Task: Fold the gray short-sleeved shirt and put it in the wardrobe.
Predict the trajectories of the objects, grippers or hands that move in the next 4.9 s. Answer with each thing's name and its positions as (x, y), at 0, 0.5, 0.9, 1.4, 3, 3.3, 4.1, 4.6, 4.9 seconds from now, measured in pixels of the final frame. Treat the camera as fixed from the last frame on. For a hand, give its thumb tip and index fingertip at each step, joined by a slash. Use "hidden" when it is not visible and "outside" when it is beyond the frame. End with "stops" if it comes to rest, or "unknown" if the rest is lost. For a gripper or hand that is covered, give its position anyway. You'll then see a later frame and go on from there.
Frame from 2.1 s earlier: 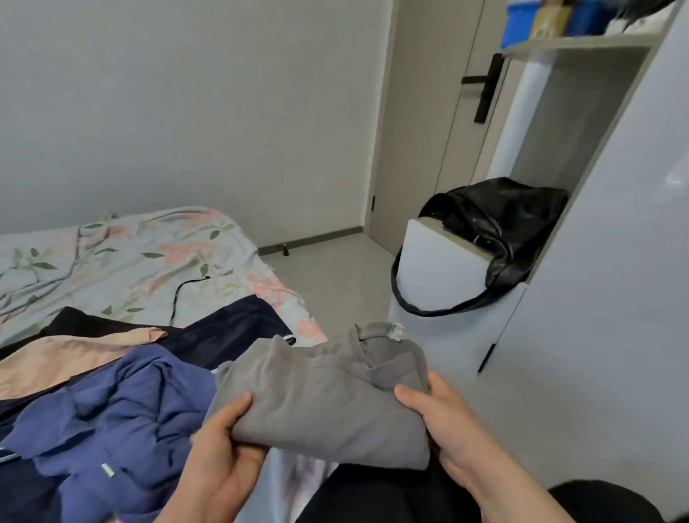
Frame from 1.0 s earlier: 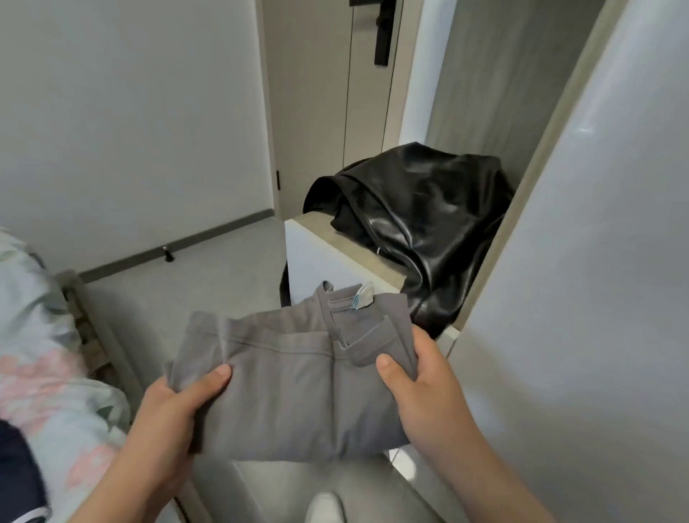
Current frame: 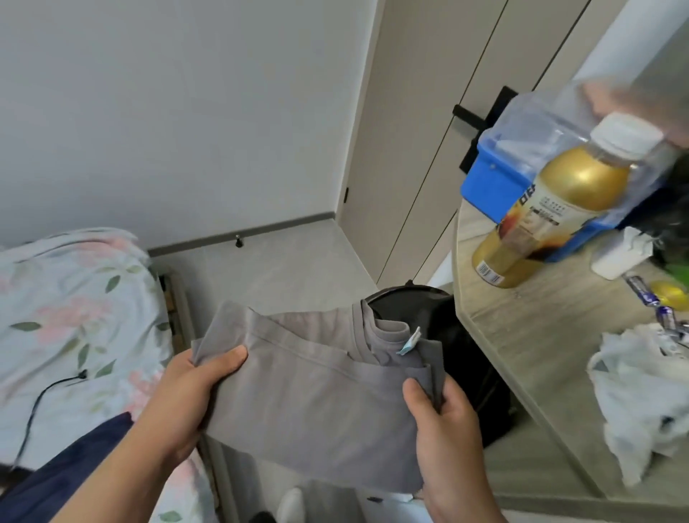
gray short-sleeved shirt: (323, 394) (331, 345) (342, 324) (418, 508) hidden hidden hidden hidden hidden
left hand: (250, 358)/(250, 356) (274, 311)/(279, 296) (322, 264)/(334, 270) (406, 415)/(445, 423) unknown
right hand: (402, 385)/(402, 370) (416, 341)/(423, 322) (419, 352)/(426, 342) outside unknown

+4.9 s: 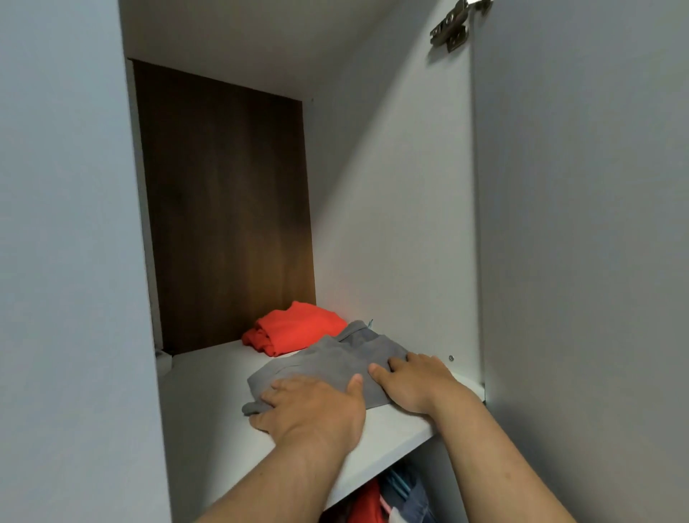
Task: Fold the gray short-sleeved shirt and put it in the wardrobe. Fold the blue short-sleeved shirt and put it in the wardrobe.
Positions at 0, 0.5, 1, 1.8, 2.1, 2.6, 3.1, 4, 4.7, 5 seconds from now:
gray short-sleeved shirt: (328, 367) (316, 346) (313, 349) (315, 360) (315, 360) hidden hidden hidden hidden hidden
left hand: (352, 379)/(282, 380) (329, 357)/(283, 358) (350, 370)/(319, 351) outside outside/(378, 512) outside outside unknown
right hand: (372, 365)/(387, 366) (349, 358)/(367, 343) (370, 345)/(386, 316) outside/(430, 493) outside outside outside unknown

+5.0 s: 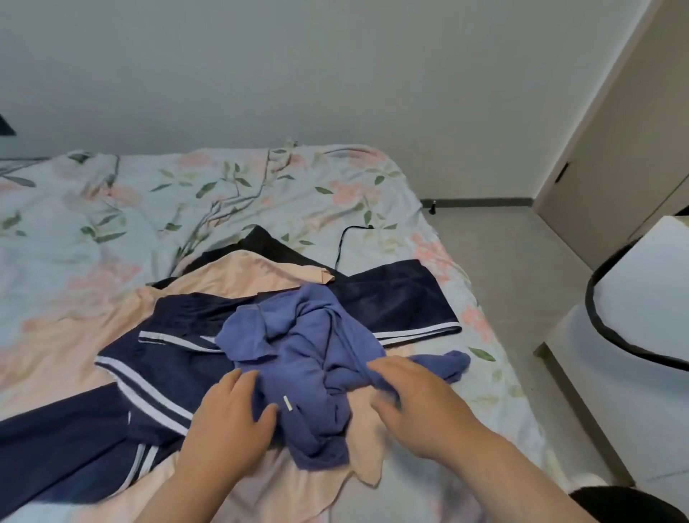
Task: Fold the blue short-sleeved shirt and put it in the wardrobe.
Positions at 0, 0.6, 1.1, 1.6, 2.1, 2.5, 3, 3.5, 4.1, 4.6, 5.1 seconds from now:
blue embroidered short-sleeved shirt: (307, 361) (322, 379) (382, 424) (383, 419) (398, 424) (382, 433) (340, 446) (340, 475) (360, 465) (367, 475) (376, 455)
left hand: (273, 410)/(259, 382) (275, 378)/(269, 375) (325, 389)/(314, 409) (334, 368)/(328, 393) (364, 398)/(364, 390) (304, 399)/(304, 409) (364, 381)/(353, 351) (325, 456)/(313, 451) (322, 418)/(319, 427) (341, 430)/(325, 439) (420, 398)/(415, 407)
right hand: (373, 398)/(364, 365) (336, 398)/(354, 411) (442, 423)/(442, 421) (457, 436)/(469, 461) (506, 419)/(493, 420) (487, 462)/(477, 470) (411, 504)/(395, 489) (370, 432)/(376, 408) (495, 417)/(497, 436) (434, 439)/(426, 432) (482, 428)/(492, 454)

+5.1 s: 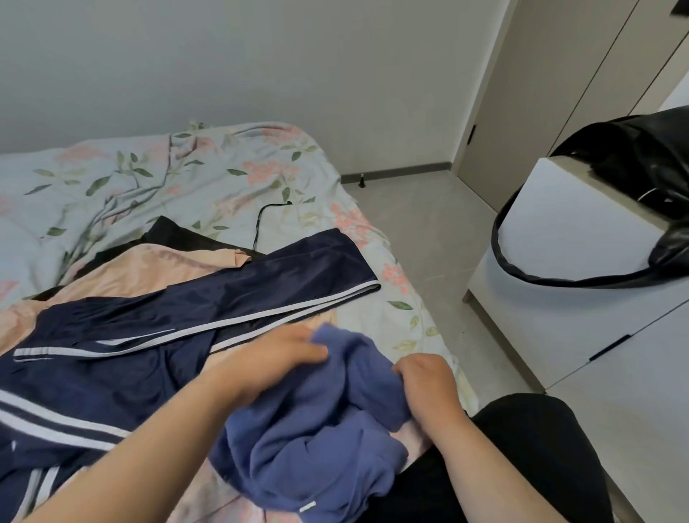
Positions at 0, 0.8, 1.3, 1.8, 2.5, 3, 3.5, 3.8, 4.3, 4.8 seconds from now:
blue embroidered short-sleeved shirt: (318, 421) (328, 441) (302, 420) (323, 403) (297, 405) (281, 426) (299, 417) (279, 394) (283, 392) (295, 428)
left hand: (326, 351)/(326, 361) (289, 380)/(295, 385) (218, 343)/(224, 336) (138, 320)/(129, 308) (285, 382)/(270, 395) (245, 456)/(236, 440) (212, 377)/(226, 382) (176, 371)/(167, 350) (316, 485)/(321, 469) (325, 398)/(339, 393)
right hand: (399, 370)/(405, 389) (402, 352)/(395, 354) (340, 422)/(354, 416) (422, 371)/(414, 348) (344, 498)/(327, 500) (361, 365)/(362, 377) (447, 329)/(436, 333) (338, 394)/(364, 414) (355, 405)/(375, 413) (381, 439)/(378, 433)

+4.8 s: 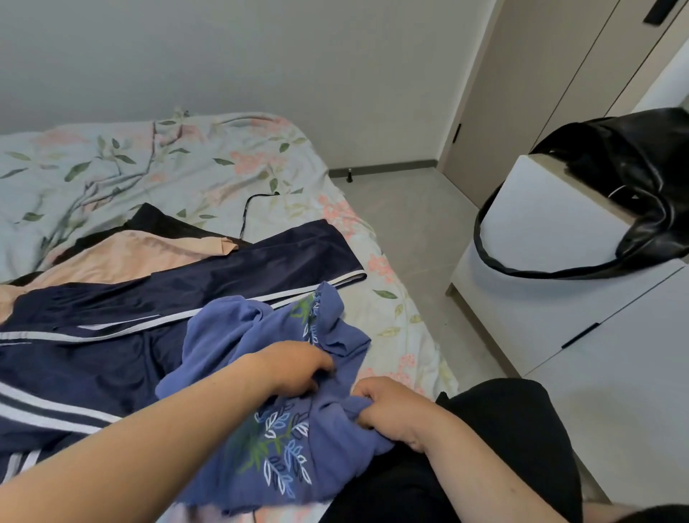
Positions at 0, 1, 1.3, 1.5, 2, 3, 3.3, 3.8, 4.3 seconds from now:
blue embroidered short-sleeved shirt: (282, 410) (294, 403) (317, 362) (312, 313) (332, 243) (415, 150) (415, 84) (440, 58) outside
left hand: (312, 382)/(326, 377) (329, 388)/(314, 383) (314, 296)/(295, 312) (306, 209)/(290, 235) outside/(377, 31) outside outside outside unknown
right hand: (366, 418)/(363, 413) (390, 334)/(382, 356) (414, 305)/(408, 305) (451, 235)/(458, 236) (348, 230)/(356, 225) (612, 4)/(581, 21) outside outside unknown

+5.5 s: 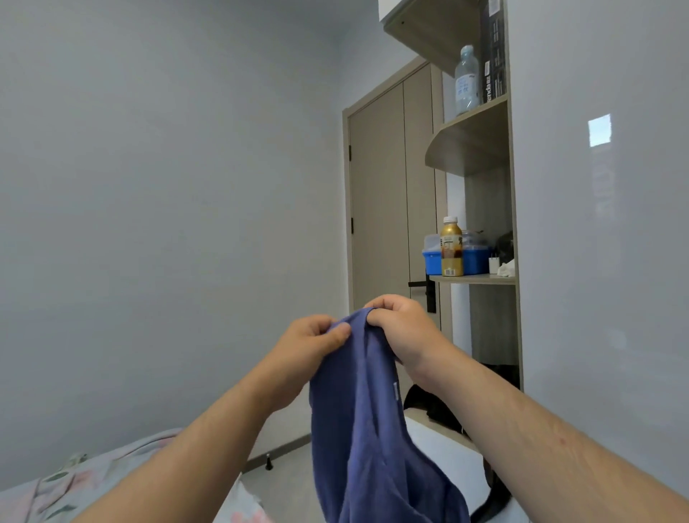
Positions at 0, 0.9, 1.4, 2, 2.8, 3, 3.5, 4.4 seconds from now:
blue embroidered short-sleeved shirt: (371, 431) (325, 451) (282, 385) (200, 412) outside outside outside outside
left hand: (347, 327)/(353, 341) (266, 249)/(271, 259) (141, 236)/(141, 256) (65, 231)/(58, 241) outside outside outside outside
right hand: (367, 318)/(359, 320) (390, 426)/(382, 432) (395, 242)/(399, 271) (336, 248)/(350, 267) outside outside outside outside

